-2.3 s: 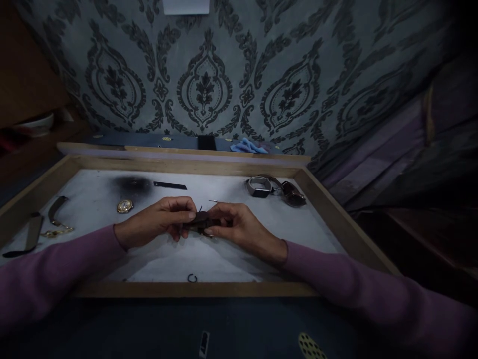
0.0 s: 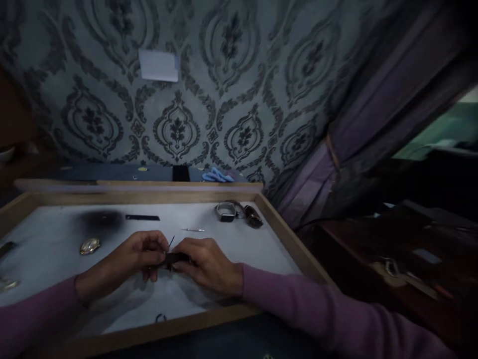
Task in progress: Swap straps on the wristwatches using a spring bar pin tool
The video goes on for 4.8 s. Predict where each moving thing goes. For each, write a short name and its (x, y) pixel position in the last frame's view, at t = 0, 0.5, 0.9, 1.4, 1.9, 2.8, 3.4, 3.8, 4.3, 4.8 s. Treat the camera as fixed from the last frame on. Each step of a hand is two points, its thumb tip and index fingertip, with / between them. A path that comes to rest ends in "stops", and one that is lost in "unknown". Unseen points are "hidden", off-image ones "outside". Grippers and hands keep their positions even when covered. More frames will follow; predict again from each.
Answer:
wristwatch with dark brown strap: (173, 259) (219, 236) (251, 231) stops
thin metal spring bar tool: (193, 229) (193, 229) (193, 229) (193, 229) (193, 229) (198, 229) (198, 225) (212, 213) (210, 230) (207, 233)
left hand: (175, 255)/(166, 252) (191, 236)/(184, 236) (190, 271)/(186, 273) (185, 319)/(181, 315) (185, 325)/(174, 340) (189, 229)/(189, 231) (192, 220)/(193, 223) (194, 226)/(198, 231) (185, 237)/(200, 236) (184, 238)/(200, 235)
right hand: (174, 266)/(172, 261) (224, 233)/(225, 242) (248, 229)/(252, 238) (263, 219)/(267, 222) (254, 222)/(251, 226) (204, 226)/(199, 228) (202, 229)/(200, 231) (204, 213)/(212, 216) (208, 229)/(211, 230) (209, 232)/(208, 237)

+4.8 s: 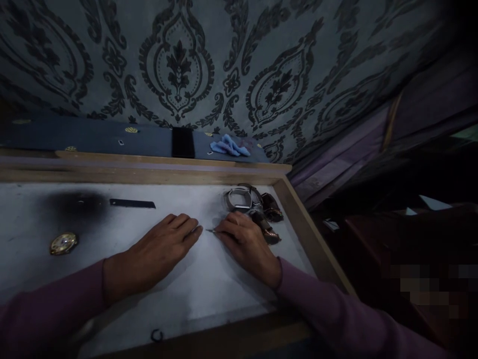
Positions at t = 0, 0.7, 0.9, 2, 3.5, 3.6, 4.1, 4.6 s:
left hand: (184, 239)/(204, 235) (183, 240)/(205, 235) (183, 239)/(204, 237) (183, 236)/(203, 237) (185, 228)/(201, 228) (187, 230)/(198, 230) (191, 229)/(191, 239) (189, 245)/(192, 252)
right hand: (216, 230)/(214, 236) (214, 229)/(213, 237) (214, 230)/(213, 239) (215, 228)/(212, 240) (210, 229)/(209, 236) (209, 229)/(209, 237) (206, 234)/(206, 238) (195, 232)/(203, 236)

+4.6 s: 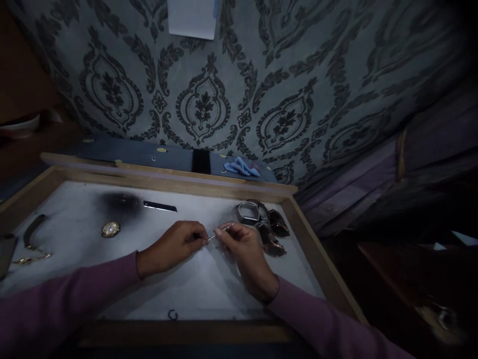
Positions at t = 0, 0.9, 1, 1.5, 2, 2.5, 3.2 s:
thin metal spring bar tool: (217, 233) (208, 233) (210, 229) (183, 208) (174, 213) (169, 215) (168, 217)
flat black blade strip: (160, 206) (160, 206) (165, 207) (171, 222) stops
left hand: (205, 241)/(207, 247) (167, 223)/(172, 228) (158, 212)/(166, 213) (145, 231)/(167, 219) (148, 240)/(167, 227) stops
right hand: (211, 228)/(217, 234) (202, 228)/(209, 237) (200, 224)/(207, 233) (174, 204)/(181, 211) (170, 211)/(174, 218) (167, 215)/(168, 223) (167, 215)/(170, 224)

